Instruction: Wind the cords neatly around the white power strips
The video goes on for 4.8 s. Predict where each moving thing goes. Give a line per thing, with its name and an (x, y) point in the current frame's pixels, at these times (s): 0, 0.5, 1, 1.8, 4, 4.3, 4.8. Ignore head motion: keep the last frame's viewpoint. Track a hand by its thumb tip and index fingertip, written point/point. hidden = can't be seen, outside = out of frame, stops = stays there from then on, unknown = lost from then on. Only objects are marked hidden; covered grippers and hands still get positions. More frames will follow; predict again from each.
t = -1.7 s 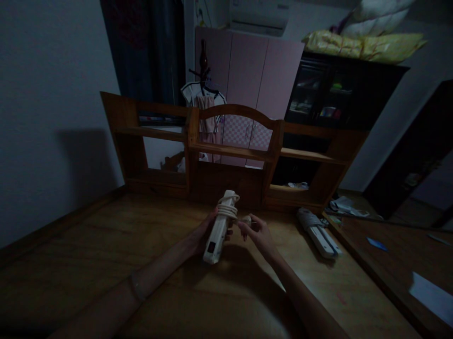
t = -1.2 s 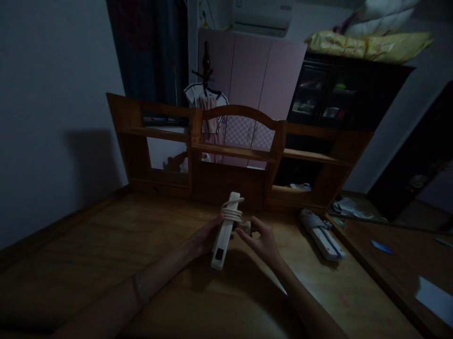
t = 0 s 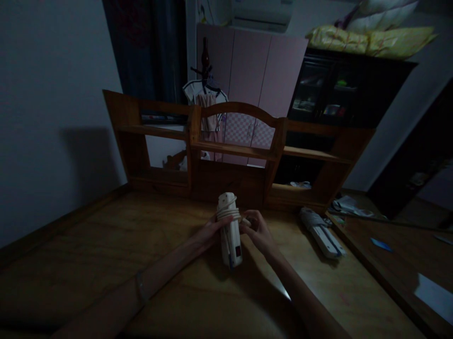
cream-white power strip with cord: (229, 231) (231, 232) (229, 229) (291, 228) (298, 228) stops
left hand: (231, 218)/(234, 213) (235, 221)/(235, 212) (232, 216)/(231, 211) (287, 210)/(286, 210) (312, 235)/(300, 223) (320, 244)/(296, 214) unknown
right hand: (242, 226)/(246, 216) (244, 227)/(242, 216) (244, 225)/(242, 213) (292, 214)/(289, 206) (335, 275)/(322, 261) (337, 274)/(325, 261) (337, 271)/(327, 262)

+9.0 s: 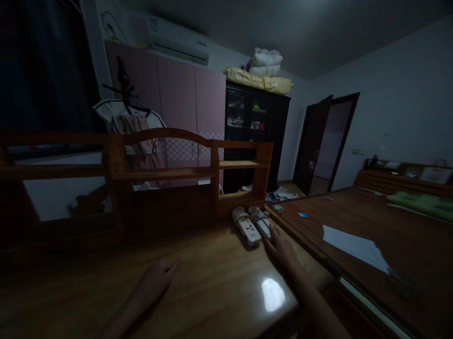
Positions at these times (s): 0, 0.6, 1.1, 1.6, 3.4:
wide gray-white power strip with cord: (263, 224) (262, 225) (261, 224) (266, 225) (197, 238)
left hand: (182, 261)/(166, 279) (181, 262)/(167, 280) (181, 262)/(169, 280) (183, 262)/(172, 283) (187, 271)/(187, 264)
right hand: (268, 238)/(268, 224) (266, 241)/(268, 226) (265, 240)/(268, 225) (269, 233)/(272, 225) (215, 244)/(209, 244)

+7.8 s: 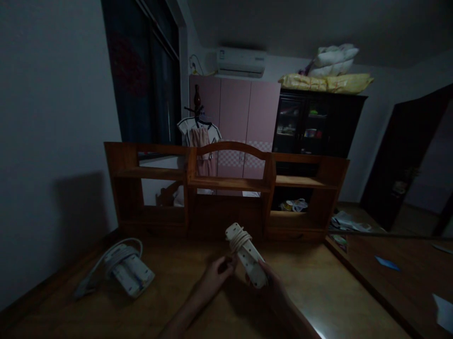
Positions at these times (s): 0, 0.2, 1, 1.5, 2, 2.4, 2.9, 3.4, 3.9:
cream-white power strip with cord: (246, 255) (246, 254) (238, 254) (236, 260) (239, 261) (238, 263) (230, 272) (191, 257) (160, 257)
left hand: (234, 266)/(236, 262) (235, 259)/(236, 265) (227, 259)/(225, 256) (218, 261)/(217, 260) (219, 257)/(218, 256) (217, 251)/(216, 256) (211, 255)/(207, 259) (178, 239)/(176, 240) (152, 235)/(147, 239)

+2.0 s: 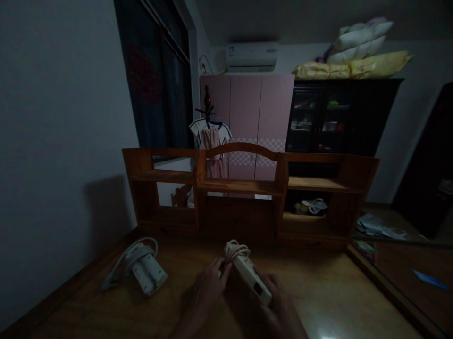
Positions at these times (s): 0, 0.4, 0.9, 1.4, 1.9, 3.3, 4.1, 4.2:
cream-white power strip with cord: (248, 273) (247, 277) (238, 284) (200, 264) (172, 260) (174, 256) stops
left hand: (228, 264)/(227, 263) (226, 259)/(225, 263) (220, 262)/(217, 264) (188, 243)/(187, 243) (165, 237)/(160, 241) (222, 268)/(227, 264) (221, 267)/(225, 274) (221, 268)/(225, 276)
right hand: (257, 296)/(254, 268) (254, 299)/(251, 274) (248, 316)/(246, 281) (258, 298)/(250, 281) (255, 299)/(248, 287) (265, 279)/(272, 298) (268, 279)/(275, 298) (268, 279)/(275, 298)

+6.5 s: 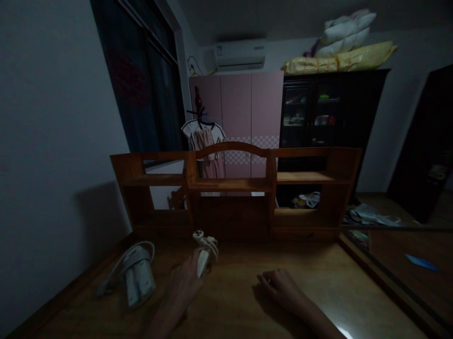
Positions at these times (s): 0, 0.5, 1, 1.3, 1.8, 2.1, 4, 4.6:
cream-white power strip with cord: (199, 266) (249, 284) (242, 280) (233, 279) (226, 270) (225, 275) (228, 290) (235, 299)
left hand: (203, 268)/(201, 254) (248, 271)/(247, 273) (245, 280)/(241, 264) (232, 272)/(234, 258) (226, 257)/(235, 257) (225, 258)/(241, 264) (236, 264)/(248, 280) (242, 277)/(254, 282)
right hand: (261, 275)/(266, 291) (265, 269)/(262, 262) (266, 265)/(265, 264) (280, 253)/(280, 256) (287, 247)/(288, 252) (283, 248)/(283, 250) (257, 272)/(254, 270) (282, 250)/(282, 249)

